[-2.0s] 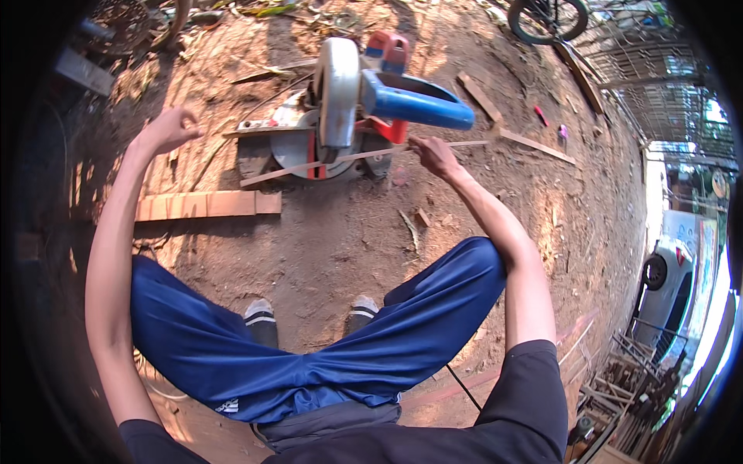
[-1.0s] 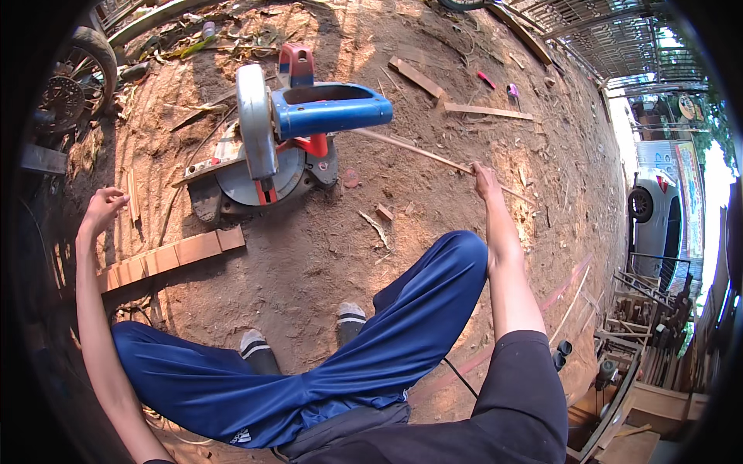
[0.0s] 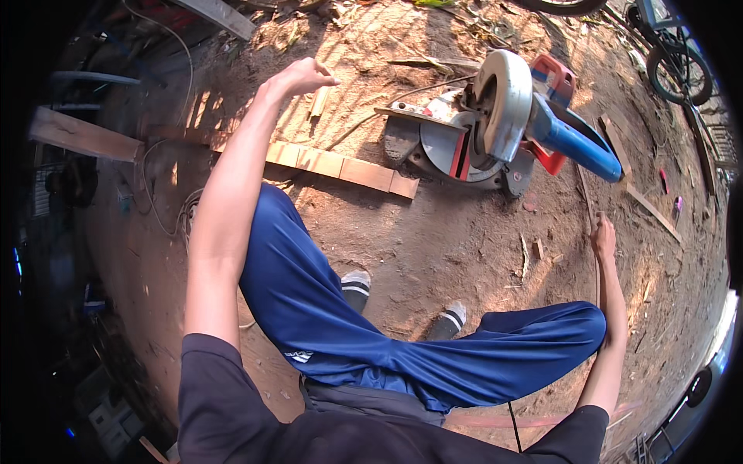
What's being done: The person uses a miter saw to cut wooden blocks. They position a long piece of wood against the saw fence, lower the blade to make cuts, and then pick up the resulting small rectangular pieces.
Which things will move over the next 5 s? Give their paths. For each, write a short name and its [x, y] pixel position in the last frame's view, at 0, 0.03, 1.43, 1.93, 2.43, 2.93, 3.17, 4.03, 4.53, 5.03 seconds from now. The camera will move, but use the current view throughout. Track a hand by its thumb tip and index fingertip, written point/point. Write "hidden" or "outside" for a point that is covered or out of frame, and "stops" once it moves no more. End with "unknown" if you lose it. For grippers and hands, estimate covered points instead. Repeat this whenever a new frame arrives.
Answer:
wooden plank with black cut marks: [313, 160] [313, 160] [313, 160] [315, 184] [307, 190] [311, 194] [320, 198] [426, 182] [467, 172] [486, 173]
left hand: [336, 82]/[324, 78] [332, 86]/[321, 81] [308, 186]/[324, 167] [322, 212]/[326, 184] [327, 203]/[327, 186] [352, 207]/[351, 189] [366, 213]/[364, 193] [306, 189]/[327, 133] [355, 160]/[361, 132] [376, 159]/[383, 137]
right hand: [594, 225]/[593, 219] [593, 224]/[593, 217] [586, 233]/[587, 219] [464, 245]/[464, 234] [438, 261]/[435, 247] [399, 238]/[395, 195] [425, 231]/[429, 204] [524, 222]/[531, 207] [565, 220]/[571, 202] [583, 216]/[587, 200]

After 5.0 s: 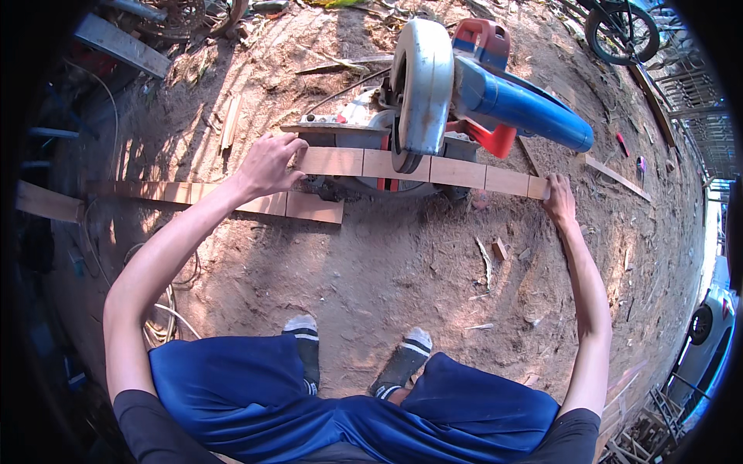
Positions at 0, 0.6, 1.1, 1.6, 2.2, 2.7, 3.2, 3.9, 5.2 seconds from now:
wooden plank with black cut marks: [427, 168] [432, 169] [449, 163] [451, 154] [449, 151] [446, 159] [443, 158] [445, 162] [257, 181]
left hand: [298, 174]/[302, 148] [309, 177]/[311, 151] [332, 159]/[329, 143] [329, 152]/[336, 115] [327, 148]/[342, 136] [323, 150]/[336, 141] [334, 148]/[335, 143] [334, 160]/[344, 138] [284, 224]/[286, 210]
right hand: [547, 196]/[548, 179] [549, 203]/[552, 179] [559, 205]/[559, 182] [560, 189]/[560, 168] [560, 184]/[554, 166] [560, 190]/[552, 178] [554, 190]/[546, 176] [547, 195]/[545, 171] [357, 295]/[389, 284]

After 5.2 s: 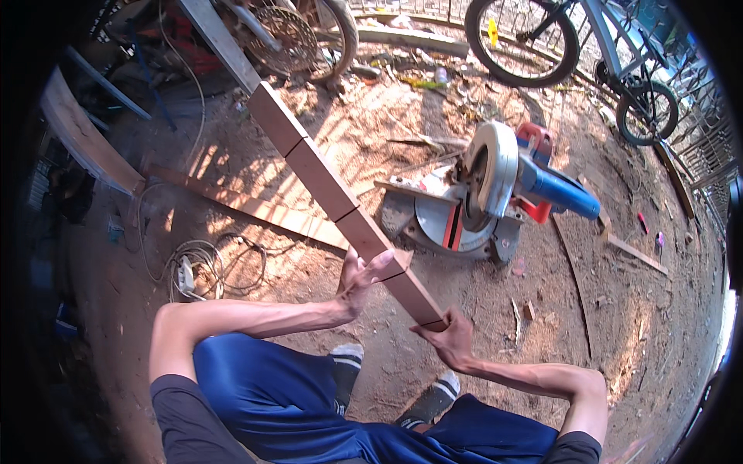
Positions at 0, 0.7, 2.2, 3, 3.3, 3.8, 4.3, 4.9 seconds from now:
wooden plank with black cut marks: [351, 217] [355, 152] [375, 267] [386, 245] [391, 241] [403, 212] [400, 203] [398, 201]
left hand: [376, 253]/[369, 247] [356, 195]/[351, 188] [326, 261]/[332, 251] [339, 235]/[341, 225] [357, 241]/[349, 220] [365, 215]/[364, 190] [368, 208]/[364, 182] [382, 217]/[379, 174]
right hand: [410, 330]/[437, 325] [366, 297]/[391, 275] [487, 300]/[476, 303] [487, 286]/[479, 286] [491, 283]/[480, 287] [504, 246]/[496, 260] [492, 239]/[506, 240] [494, 237]/[505, 237]

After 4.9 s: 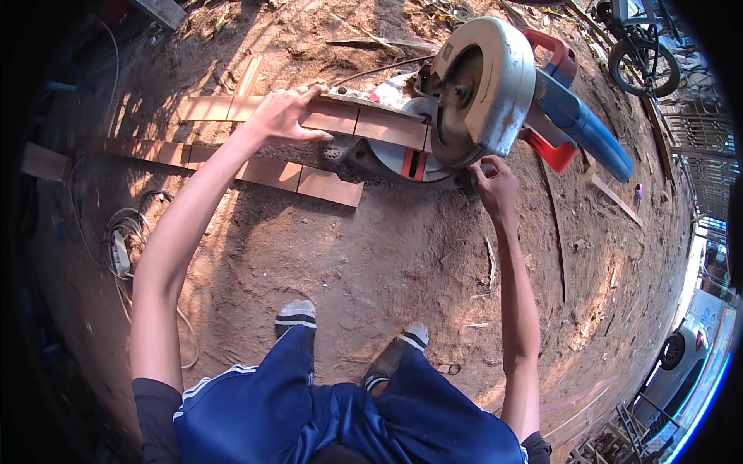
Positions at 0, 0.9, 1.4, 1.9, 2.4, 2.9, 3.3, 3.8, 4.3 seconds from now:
wooden plank with black cut marks: [342, 118] [340, 117] [344, 116] [334, 128] [321, 125] [315, 120] [317, 123] stops
miter saw with blue handle: [478, 104] [478, 104] [478, 104] [478, 104] [474, 96] [473, 93] [476, 95] [475, 101] [456, 129]
left hand: [323, 140]/[318, 87] [319, 134]/[317, 83] [341, 119]/[309, 88] [340, 127]/[302, 114] [345, 132]/[309, 85] [356, 122]/[318, 91] [370, 140]/[359, 101] stops
right hand: [467, 163]/[479, 163] [468, 164]/[478, 161] [470, 167]/[481, 163] [562, 200]/[610, 124] [539, 165]/[553, 131] [534, 154]/[545, 128] [539, 158]/[546, 130] [533, 174]/[549, 148] [503, 216]/[505, 201]

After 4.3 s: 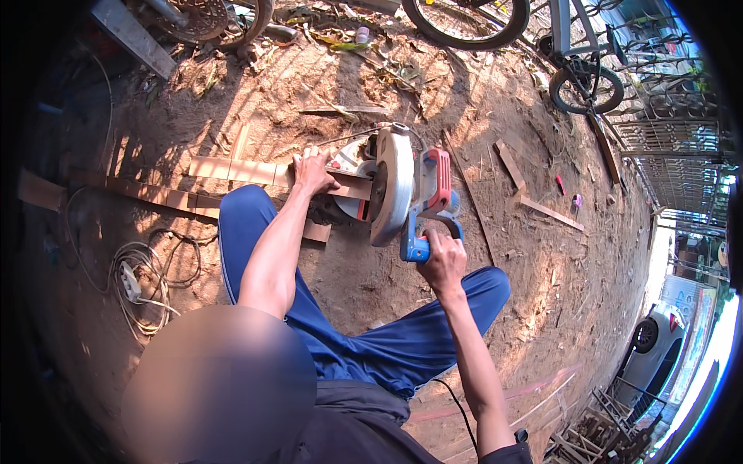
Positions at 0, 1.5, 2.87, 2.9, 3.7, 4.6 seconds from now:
left hand: [338, 187]/[330, 157] [333, 184]/[304, 132] [331, 180]/[299, 137] stops

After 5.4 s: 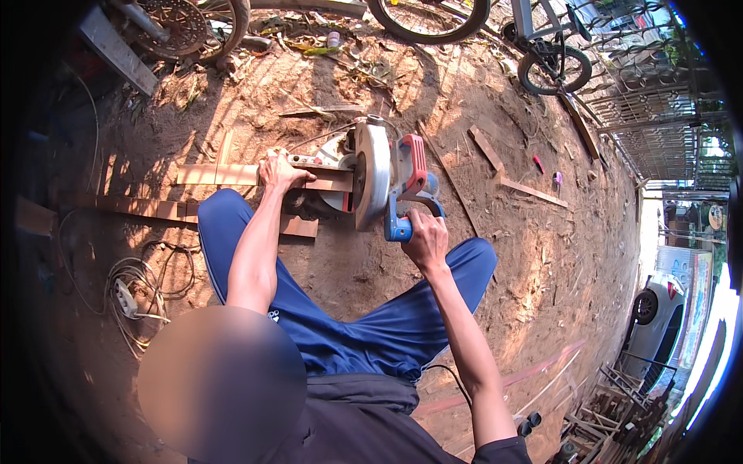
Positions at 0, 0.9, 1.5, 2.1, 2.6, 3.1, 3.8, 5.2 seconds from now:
miter saw with blue handle: [373, 176] [373, 176] [372, 178] [371, 179] [371, 179] [372, 180] [371, 180] [385, 166]
left hand: [311, 178]/[283, 154] [311, 177]/[285, 160] [311, 178]/[276, 138] [311, 176]/[272, 135] [311, 176]/[270, 131] [313, 177]/[271, 134] [313, 178]/[273, 134] [255, 144]/[235, 127]
right hand: [409, 226]/[409, 217] [407, 232]/[408, 221] [401, 235]/[404, 226] [399, 232]/[404, 230] [400, 232]/[403, 230] [400, 235]/[404, 231] [397, 240]/[399, 231] [428, 206]/[428, 184]

